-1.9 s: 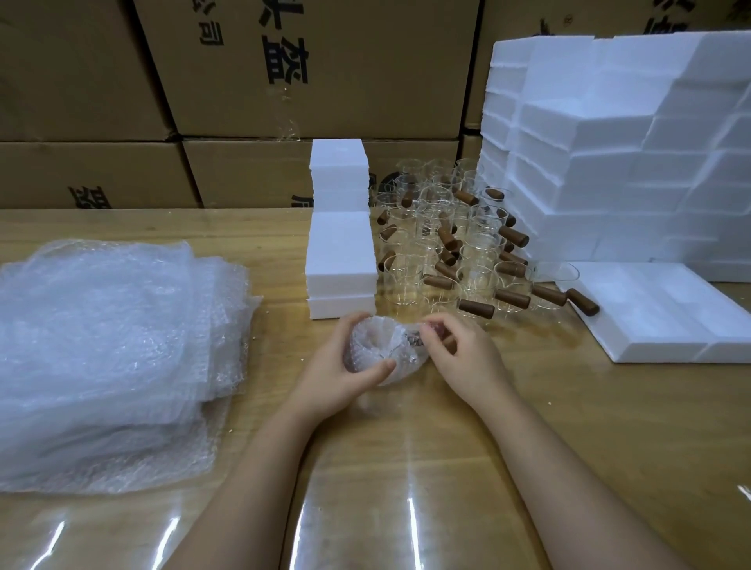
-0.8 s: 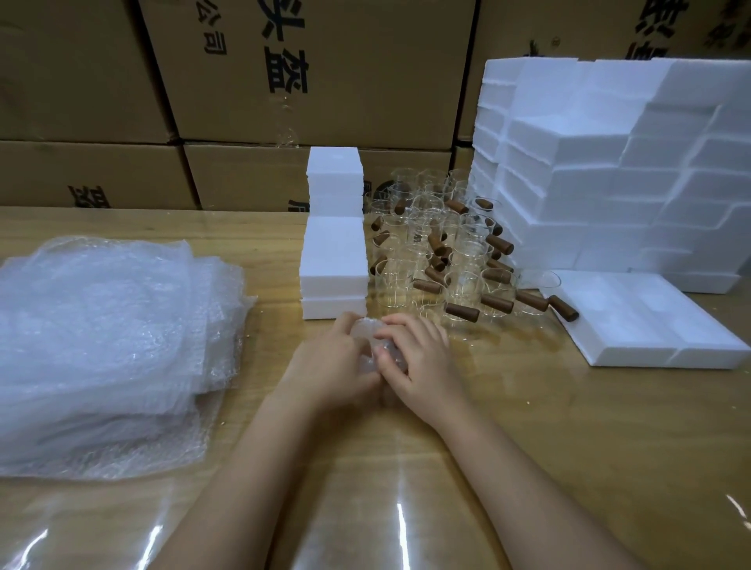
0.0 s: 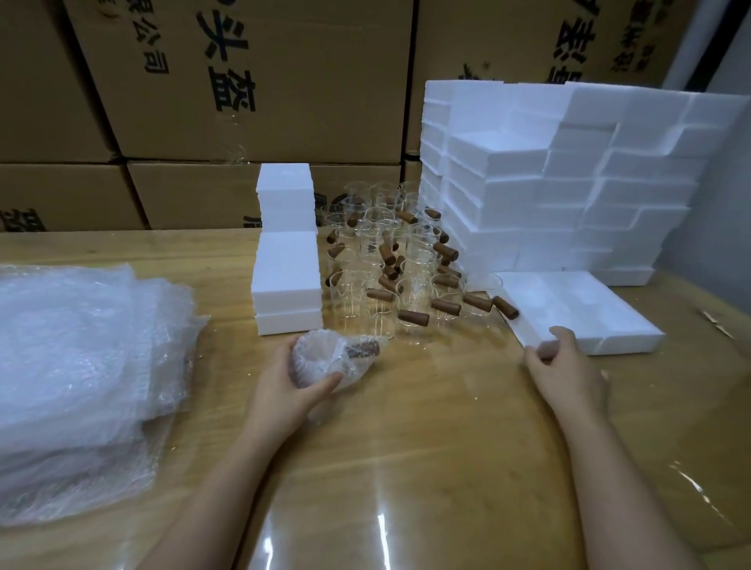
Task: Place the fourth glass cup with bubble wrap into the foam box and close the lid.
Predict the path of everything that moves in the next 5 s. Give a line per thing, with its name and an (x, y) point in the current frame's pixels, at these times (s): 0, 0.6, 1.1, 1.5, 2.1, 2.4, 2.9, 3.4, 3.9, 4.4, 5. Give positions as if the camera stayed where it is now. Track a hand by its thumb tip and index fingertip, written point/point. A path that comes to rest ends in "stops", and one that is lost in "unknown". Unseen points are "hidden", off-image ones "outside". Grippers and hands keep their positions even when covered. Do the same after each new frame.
bubble-wrapped glass cup: (330, 358) (297, 338) (272, 322) (273, 302) (323, 340) (326, 345) (334, 356) stops
white foam box base: (550, 311) (527, 264) (403, 317) (359, 357) (362, 370) (363, 372) (358, 373) (347, 373) (345, 375) (349, 373) (351, 370)
left hand: (340, 376)/(309, 337) (311, 352)/(283, 328) (266, 345)/(274, 323) (274, 332)/(279, 300) (335, 361)/(307, 320) (334, 364)/(313, 321) (340, 374)/(329, 321) (311, 353)/(311, 328) (312, 356)/(318, 332) (329, 366)/(316, 330) (326, 361)/(319, 327)
right hand: (533, 346)/(550, 332) (531, 322)/(542, 316) (448, 361)/(454, 355) (413, 386)/(417, 379) (408, 397)/(411, 386) (409, 395)/(410, 383) (410, 391)/(403, 368) (373, 386)/(370, 334) (367, 398)/(366, 343) (374, 391)/(377, 340) (374, 386)/(377, 335)

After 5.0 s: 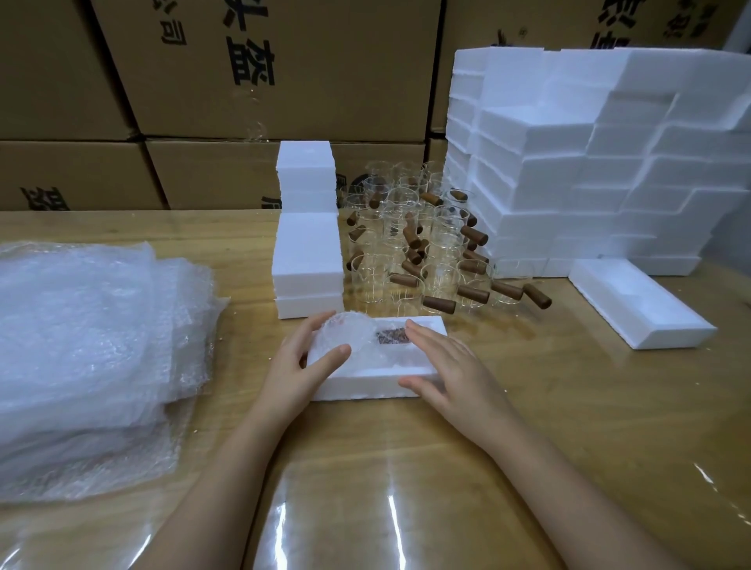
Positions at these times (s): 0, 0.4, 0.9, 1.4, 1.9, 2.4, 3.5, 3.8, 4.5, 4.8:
white foam box base: (379, 360) (378, 358) (392, 360) (404, 356) (383, 383) stops
white foam box lid: (641, 302) (641, 302) (642, 298) (653, 301) (555, 223) (391, 299) (387, 306) (377, 319) (383, 326) (384, 326)
left hand: (350, 348)/(342, 312) (350, 345)/(340, 314) (348, 348)/(339, 312) (348, 347)/(340, 311) (323, 327)/(325, 306) (324, 326)/(314, 297) (345, 353)/(316, 287) (326, 343)/(310, 299) (331, 354)/(319, 314) (332, 355)/(321, 316)
right hand: (398, 375)/(402, 321) (400, 374)/(403, 320) (619, 334)/(613, 312) (648, 347)/(661, 318) (569, 294)/(574, 277) (462, 342)/(439, 325) (462, 327)/(475, 293) (448, 343)/(442, 321) (455, 345)/(452, 326) (455, 347)/(455, 329)

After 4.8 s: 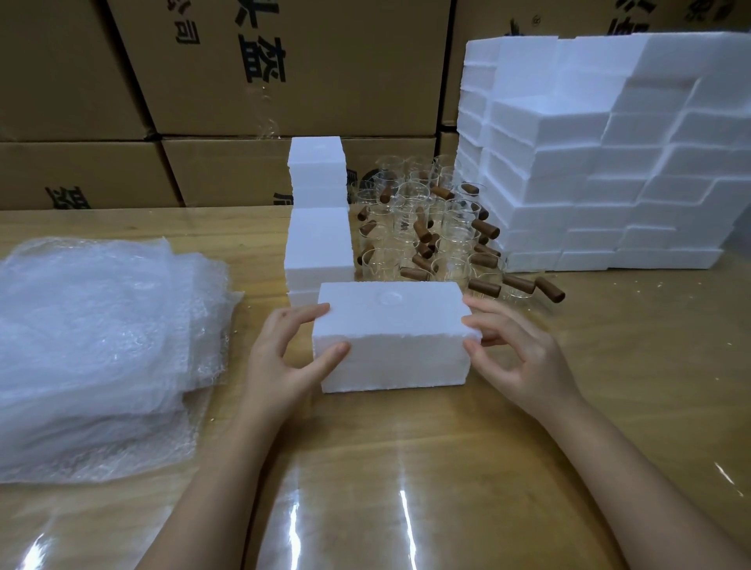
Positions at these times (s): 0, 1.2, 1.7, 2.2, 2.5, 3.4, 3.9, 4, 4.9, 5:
white foam box base: (395, 373) (395, 373) (395, 373) (395, 373) (395, 373) (391, 376) (391, 374) (392, 374) (386, 293) (386, 291)
white foam box lid: (394, 317) (394, 316) (394, 319) (393, 320) (393, 320) (393, 321) (395, 322) (395, 321) (391, 347) (392, 345)
left hand: (344, 346)/(332, 309) (339, 343)/(327, 302) (344, 351)/(332, 311) (344, 353)/(333, 309) (341, 356)/(329, 309) (348, 370)/(327, 312) (331, 308)/(346, 324) (348, 322)/(357, 330) (322, 397)/(333, 298) (325, 396)/(334, 296)
right hand: (465, 339)/(465, 322) (467, 334)/(464, 313) (462, 337)/(449, 321) (457, 340)/(448, 321) (457, 343)/(455, 315) (445, 365)/(453, 321) (445, 368)/(454, 319) (444, 366)/(453, 320) (441, 386)/(450, 303) (442, 384)/(450, 300)

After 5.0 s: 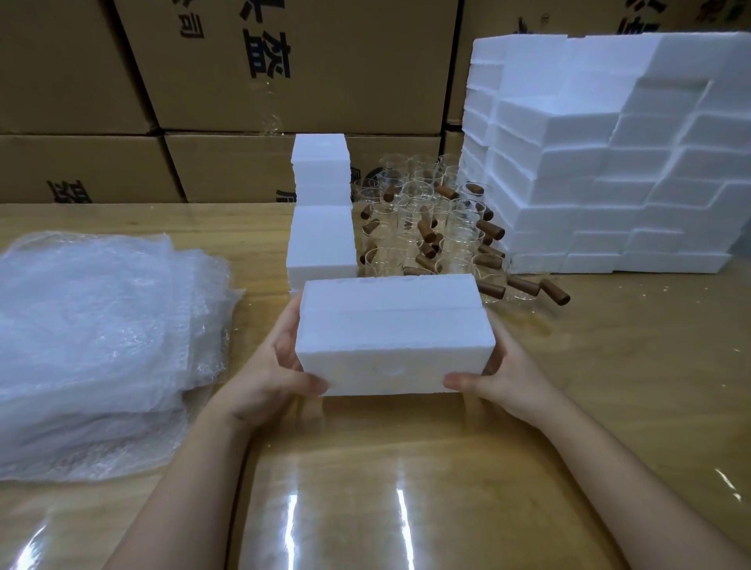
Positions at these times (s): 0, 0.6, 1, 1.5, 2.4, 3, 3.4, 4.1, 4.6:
white foam box base: (391, 291) (392, 288) (309, 321) (292, 285) (329, 264) (321, 256) (321, 256) (324, 236) (325, 230)
white foam box lid: (394, 346) (404, 343) (308, 245) (288, 220) (317, 207) (319, 197) (319, 197) (322, 182) (324, 178)
closed white foam box: (322, 248) (322, 248) (322, 248) (322, 248) (322, 248) (322, 248) (326, 282) (328, 263) (330, 257)
left hand: (326, 397)/(337, 296) (346, 359)/(335, 303) (268, 277)/(262, 275) (267, 237)/(265, 248) (328, 267)/(303, 205) (327, 271)/(272, 226) (322, 290)/(300, 288) (323, 271)/(301, 269) (322, 244)/(261, 200)
right hand: (445, 387)/(455, 301) (473, 339)/(466, 287) (462, 327)/(450, 305) (453, 334)/(448, 309) (449, 341)/(446, 311) (453, 346)/(445, 313) (452, 346)/(444, 313) stops

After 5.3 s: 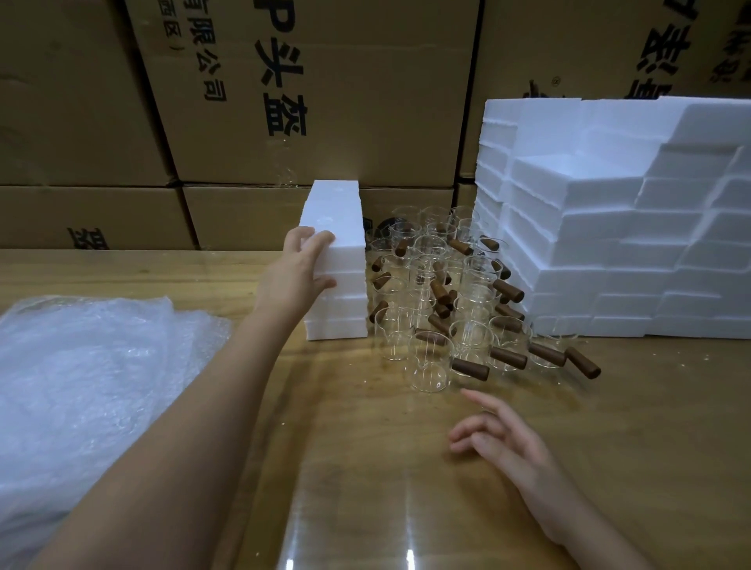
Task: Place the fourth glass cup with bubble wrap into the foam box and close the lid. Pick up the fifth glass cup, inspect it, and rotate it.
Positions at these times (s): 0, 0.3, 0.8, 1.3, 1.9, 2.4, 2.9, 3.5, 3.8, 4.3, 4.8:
glass cup with wooden handle: (431, 363) (431, 363) (431, 363) (431, 363) (431, 363) (431, 363) (431, 361) (424, 364) (396, 370) (382, 378) (387, 381)
left hand: (332, 278)/(326, 240) (335, 276)/(329, 236) (331, 270)/(309, 246) (353, 338)/(346, 338) (360, 386)/(364, 380) (369, 412)/(373, 417) (363, 400)/(366, 405) (357, 384)/(358, 382) (359, 390)/(357, 370) (372, 402)/(366, 378) (374, 409)/(365, 384)
right hand: (465, 434)/(459, 395) (464, 436)/(459, 396) (472, 437)/(458, 397) (471, 436)/(458, 396) (462, 435)/(447, 419) (489, 393)/(492, 379) (472, 371)/(489, 359) (472, 370)/(468, 360) (455, 377)/(442, 371) (434, 384)/(422, 370) (396, 419)/(397, 385)

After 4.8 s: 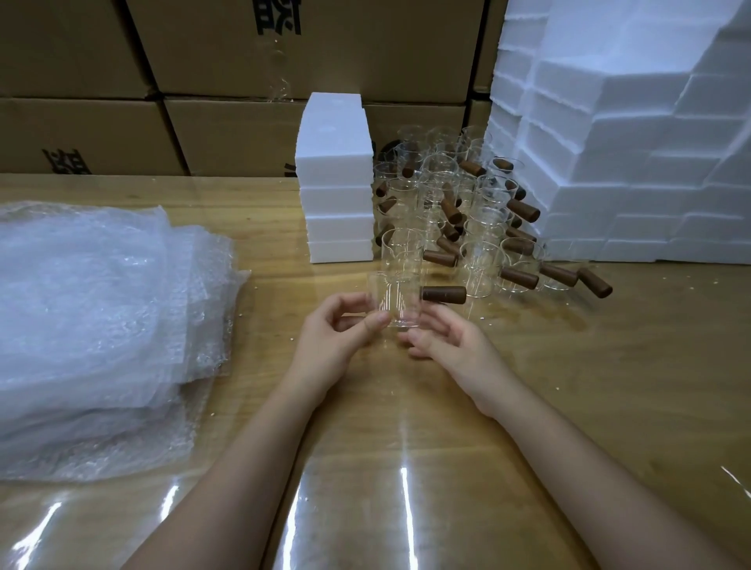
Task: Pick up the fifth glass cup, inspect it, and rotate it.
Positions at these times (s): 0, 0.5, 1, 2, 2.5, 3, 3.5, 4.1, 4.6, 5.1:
glass cup with wooden handle: (395, 299) (397, 300) (393, 293) (408, 290) (406, 299) (399, 298) (394, 292) (406, 312) (393, 316) (387, 310)
left hand: (385, 320)/(374, 300) (390, 313)/(373, 304) (413, 312)/(376, 298) (377, 304)/(380, 300) (406, 309)/(387, 292) (389, 308)/(372, 284) (366, 288)/(388, 290) (417, 335)/(403, 275) (393, 303)/(394, 291) (393, 305)/(377, 274)
right hand: (406, 332)/(406, 300) (413, 320)/(411, 301) (418, 318)/(420, 288) (428, 308)/(419, 297) (424, 314)/(426, 282) (438, 303)/(437, 277) (450, 298)/(440, 284) (447, 296)/(444, 319) (423, 317)/(424, 313) (420, 322)/(409, 286)

